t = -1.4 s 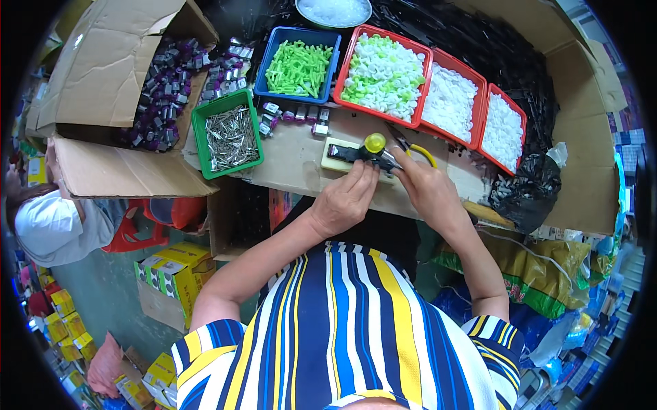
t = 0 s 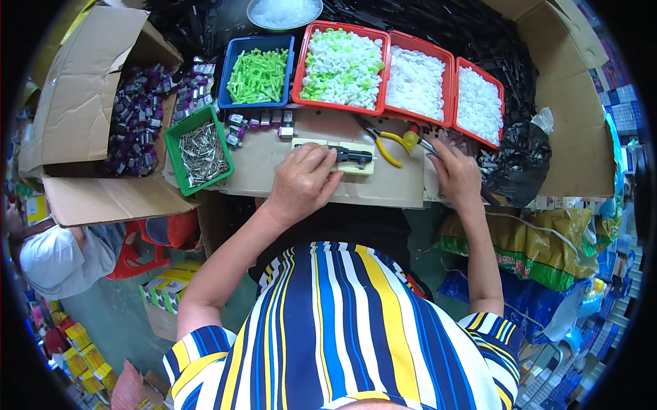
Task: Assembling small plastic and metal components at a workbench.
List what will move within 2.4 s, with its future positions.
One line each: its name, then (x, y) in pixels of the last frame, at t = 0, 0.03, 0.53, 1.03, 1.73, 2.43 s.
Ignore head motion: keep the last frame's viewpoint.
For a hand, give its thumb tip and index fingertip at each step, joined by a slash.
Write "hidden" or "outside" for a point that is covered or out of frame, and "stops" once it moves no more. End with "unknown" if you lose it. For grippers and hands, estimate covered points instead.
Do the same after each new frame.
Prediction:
small mallet with yellow and red head: (433, 150) (435, 150) (451, 158) stops
black plastic assembly: (346, 155) (348, 154) (346, 125) (324, 138) (359, 169) (349, 165)
yellow-handled pliers: (380, 138) (380, 138) (381, 140) (384, 141) (413, 116) (397, 158)
left hand: (335, 174)/(334, 152) (336, 174)/(335, 152) (329, 134)/(334, 116) (331, 144)/(336, 131) (377, 180)/(379, 157) (366, 176)/(367, 155)
right hand: (431, 158)/(433, 142) (435, 158)/(437, 142) (390, 162)/(392, 137) (400, 147)/(399, 145) (416, 165)/(413, 167) (405, 183)/(384, 157)

